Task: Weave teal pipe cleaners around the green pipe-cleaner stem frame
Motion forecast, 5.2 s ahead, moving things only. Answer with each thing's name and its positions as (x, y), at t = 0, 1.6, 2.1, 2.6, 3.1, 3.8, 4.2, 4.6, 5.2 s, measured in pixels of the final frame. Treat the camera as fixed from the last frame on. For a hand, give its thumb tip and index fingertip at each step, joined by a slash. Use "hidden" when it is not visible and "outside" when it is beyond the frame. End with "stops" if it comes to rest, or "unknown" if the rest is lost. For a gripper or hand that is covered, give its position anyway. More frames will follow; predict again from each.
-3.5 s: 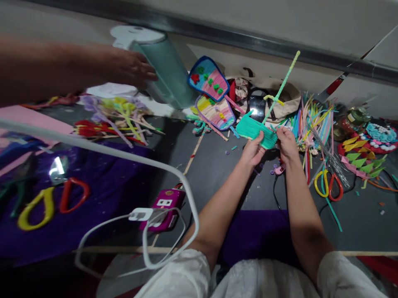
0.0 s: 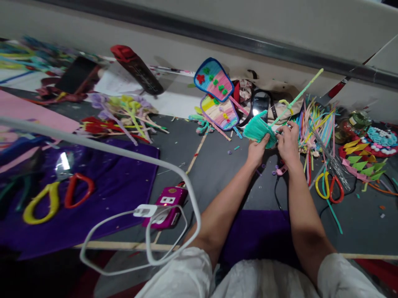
right hand: (277, 134)/(276, 131) (282, 129)/(282, 131) (280, 128)/(281, 132) (280, 131)/(278, 131) (288, 129)/(285, 129) (289, 127)/(290, 130) (284, 129)/(282, 130) (285, 128)/(284, 130) (282, 128)/(284, 130)

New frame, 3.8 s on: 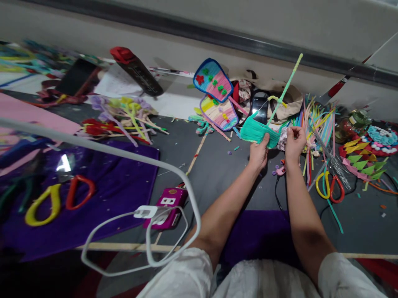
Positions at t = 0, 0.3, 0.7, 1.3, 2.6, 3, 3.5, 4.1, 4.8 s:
right hand: (289, 127)/(290, 130) (284, 129)/(282, 130) (285, 128)/(284, 130) (282, 127)/(283, 130) (285, 127)/(286, 127) (285, 127)/(287, 129) (285, 127)/(285, 131) stops

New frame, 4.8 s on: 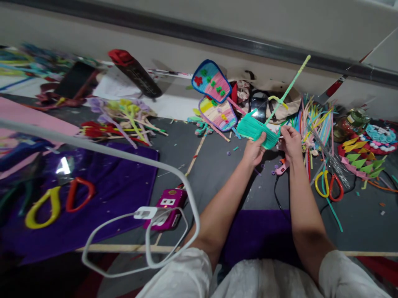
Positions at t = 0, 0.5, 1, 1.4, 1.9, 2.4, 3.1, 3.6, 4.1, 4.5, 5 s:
teal woven pipe-cleaner craft with green stem: (258, 131) (269, 134) (260, 132) (261, 133) (261, 133) (262, 133) (260, 132) (261, 132) (265, 138) stops
left hand: (268, 132)/(266, 131) (277, 139)/(272, 134) (269, 133)/(267, 130) (269, 133)/(268, 132) (268, 133)/(269, 131) (270, 133)/(269, 130) (269, 131)/(269, 127) (264, 133)/(259, 126) (257, 132)/(256, 129) (256, 131)/(257, 131) (262, 133)/(262, 133)
right hand: (280, 127)/(281, 130) (282, 129)/(283, 133) (283, 127)/(284, 133) (282, 128)/(281, 132) (282, 128)/(281, 131) (284, 131)/(281, 133) (280, 129)/(280, 132) (275, 130)/(278, 138) (275, 132)/(279, 140) (275, 132)/(276, 131) (272, 133)/(283, 124)

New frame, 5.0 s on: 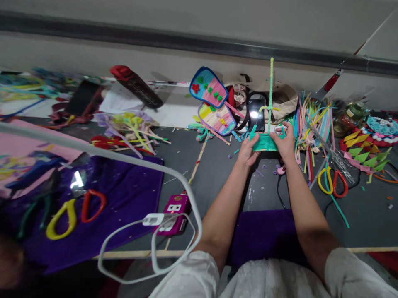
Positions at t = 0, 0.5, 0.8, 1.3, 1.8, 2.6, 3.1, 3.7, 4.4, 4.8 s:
teal woven pipe-cleaner craft with green stem: (266, 141) (267, 142) (265, 142) (263, 139) (260, 139) (252, 135) (249, 134) (251, 135) (252, 136) (254, 137)
left hand: (260, 134)/(261, 133) (259, 134)/(258, 133) (259, 134)/(256, 135) (254, 133)/(253, 129) (249, 131)/(248, 128) (236, 125)/(244, 122) (228, 125)/(242, 121) (229, 127)/(245, 122) (229, 126)/(245, 122) (236, 126)/(249, 124)
right hand: (271, 133)/(281, 122) (276, 131)/(277, 128) (274, 131)/(274, 129) (279, 130)/(280, 123) (277, 135)/(276, 132) (306, 122)/(302, 124) (319, 131)/(318, 133) (307, 142)/(301, 140) (313, 129)/(311, 128) (390, 128)/(390, 124)

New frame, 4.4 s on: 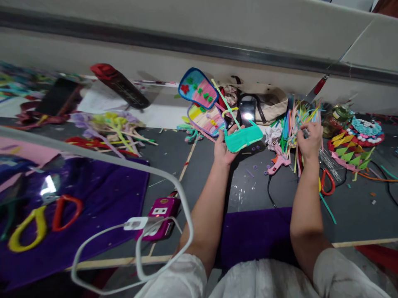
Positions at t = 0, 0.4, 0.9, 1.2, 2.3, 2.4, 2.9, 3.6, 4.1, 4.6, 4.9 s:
teal woven pipe-cleaner craft with green stem: (243, 137) (245, 139) (251, 142) (253, 142) (256, 145) stops
teal pipe cleaner: hidden (325, 118) (268, 128) (265, 128) (285, 128) (281, 128) (275, 130) (271, 130) (269, 131) (269, 129) (261, 134)
left hand: (220, 128)/(236, 124) (226, 128)/(239, 125) (241, 136)/(245, 124) (238, 128)/(247, 127) (251, 145)/(250, 126) (252, 146)/(251, 128) (254, 146)/(253, 132) (254, 143)/(250, 126) (254, 143)/(251, 128) (254, 142)/(250, 130) (256, 143)/(252, 134)
right hand: (301, 130)/(300, 130) (363, 128)/(364, 125) (292, 118)/(296, 122) (282, 120)/(284, 122) (289, 119)/(291, 125) (287, 120)/(289, 126) (275, 126)/(276, 129) (269, 129)/(271, 130) (266, 131)/(268, 132) (274, 127)/(272, 128) (269, 127)/(265, 120)

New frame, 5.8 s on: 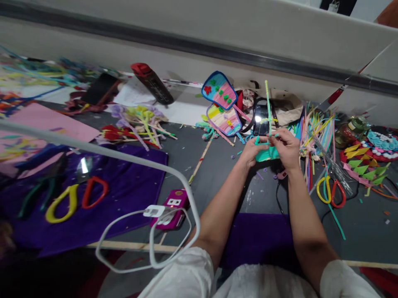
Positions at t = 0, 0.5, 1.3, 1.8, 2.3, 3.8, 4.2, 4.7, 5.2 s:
right hand: (270, 136)/(266, 137) (274, 133)/(272, 134) (270, 135)/(268, 134) (279, 131)/(278, 134) (286, 131)/(285, 134) (271, 143)/(270, 147) (270, 152)/(269, 155) (275, 137)/(272, 138) (263, 143)/(262, 141)

